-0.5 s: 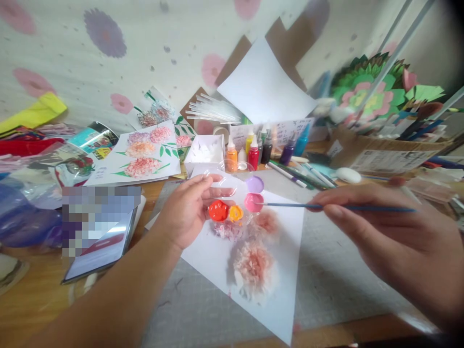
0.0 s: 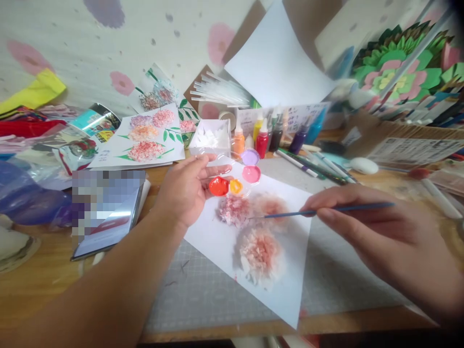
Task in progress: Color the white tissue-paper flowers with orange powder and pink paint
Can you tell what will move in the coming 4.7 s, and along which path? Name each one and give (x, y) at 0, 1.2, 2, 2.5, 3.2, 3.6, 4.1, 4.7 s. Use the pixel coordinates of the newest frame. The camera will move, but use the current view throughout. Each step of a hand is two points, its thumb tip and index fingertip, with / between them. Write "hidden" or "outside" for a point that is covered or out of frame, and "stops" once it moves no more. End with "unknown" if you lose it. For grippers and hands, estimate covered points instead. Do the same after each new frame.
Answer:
thin blue paintbrush: (322, 211) (314, 212) (305, 218) (313, 211) (322, 205) (311, 214) (318, 208) (318, 200)
right hand: (316, 208)/(315, 215) (306, 208)/(303, 214) (300, 215)/(298, 220) (312, 207)/(309, 214) (317, 203)/(315, 208) (305, 210)/(305, 216) (312, 204)/(312, 209) (313, 197)/(312, 203)

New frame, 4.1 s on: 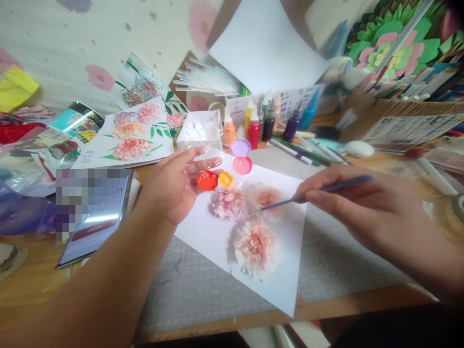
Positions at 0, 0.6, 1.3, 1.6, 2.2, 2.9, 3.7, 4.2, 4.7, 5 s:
clear plastic paint palette: (221, 162) (222, 162) (226, 171) (229, 174) (220, 164) (223, 170) (221, 166) (222, 167) (225, 174) (225, 174)
thin blue paintbrush: (310, 195) (310, 187) (358, 168) (347, 169) (306, 188) (348, 165) (301, 191) (306, 189) (343, 170) (346, 172)
left hand: (197, 153)/(203, 150) (196, 153)/(203, 151) (204, 154)/(209, 155) (208, 157)/(214, 157) (198, 153)/(201, 152) (203, 155)/(208, 155) (201, 154)/(204, 153) (201, 154)/(205, 154) (204, 156)/(210, 158) (205, 156)/(210, 157)
right hand: (304, 192)/(304, 197) (304, 184)/(304, 191) (343, 165)/(345, 168) (337, 168)/(337, 170) (299, 185)/(298, 191) (342, 161)/(346, 165) (299, 188)/(297, 195) (302, 188)/(301, 192) (334, 171)/(331, 170) (342, 172)/(337, 171)

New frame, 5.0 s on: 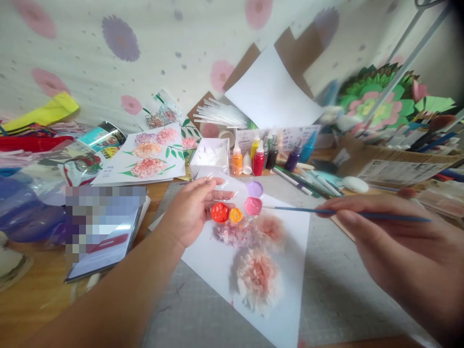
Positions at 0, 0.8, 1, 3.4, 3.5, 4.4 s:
clear plastic paint palette: (233, 199) (226, 189) (225, 189) (231, 194) (223, 186) hidden
thin blue paintbrush: (341, 213) (304, 226) (302, 224) (330, 203) (327, 202) (303, 194)
left hand: (217, 182)/(221, 182) (209, 176)/(212, 177) (208, 176)/(211, 177) (212, 180)/(215, 182) (202, 178)/(206, 178) unknown
right hand: (337, 212)/(333, 211) (301, 224)/(297, 224) (303, 225)/(300, 225) (328, 210)/(324, 200) unknown

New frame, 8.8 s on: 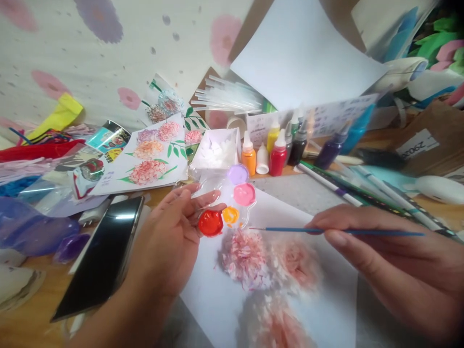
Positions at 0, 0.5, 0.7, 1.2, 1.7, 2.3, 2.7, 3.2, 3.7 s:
thin blue paintbrush: (335, 231) (334, 227) (333, 230) (346, 233) (329, 231) (355, 238) (356, 237) (358, 236) (345, 242)
right hand: (329, 239)/(318, 231) (324, 234)/(314, 223) (326, 236)/(317, 228) (331, 234)/(325, 227) (322, 238)/(313, 227) (339, 243)/(329, 234) unknown

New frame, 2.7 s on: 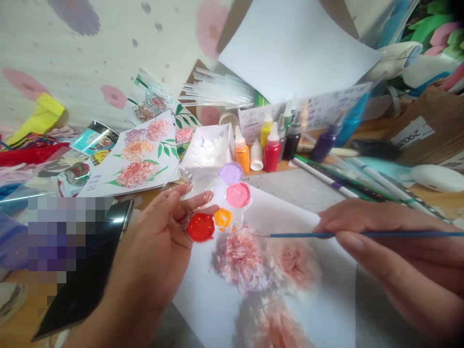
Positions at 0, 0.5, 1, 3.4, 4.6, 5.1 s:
thin blue paintbrush: (353, 234) (355, 233) (342, 240) (454, 234) (376, 265) (391, 272)

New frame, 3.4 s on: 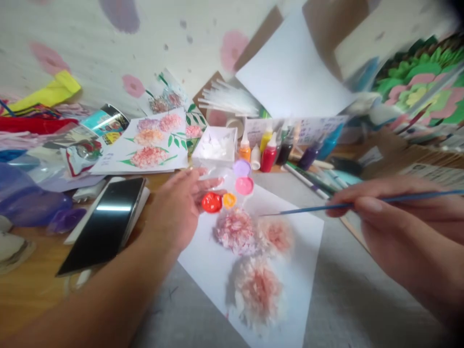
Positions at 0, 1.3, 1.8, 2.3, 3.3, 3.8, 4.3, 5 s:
clear plastic paint palette: (225, 184) (226, 185) (226, 185) (226, 185) (226, 184) (233, 198) (228, 189) (230, 189)
thin blue paintbrush: (361, 203) (326, 225) (332, 226) (331, 225) (348, 203) (357, 192) (342, 211) (319, 224)
left hand: (200, 175)/(202, 176) (204, 178)/(205, 174) (204, 177)/(205, 175) (204, 176)/(205, 175) (203, 176)/(206, 175) (214, 181)/(216, 182) (209, 178)/(209, 178) (212, 177)/(211, 178)
right hand: (350, 202)/(344, 206) (314, 227)/(309, 228) stops

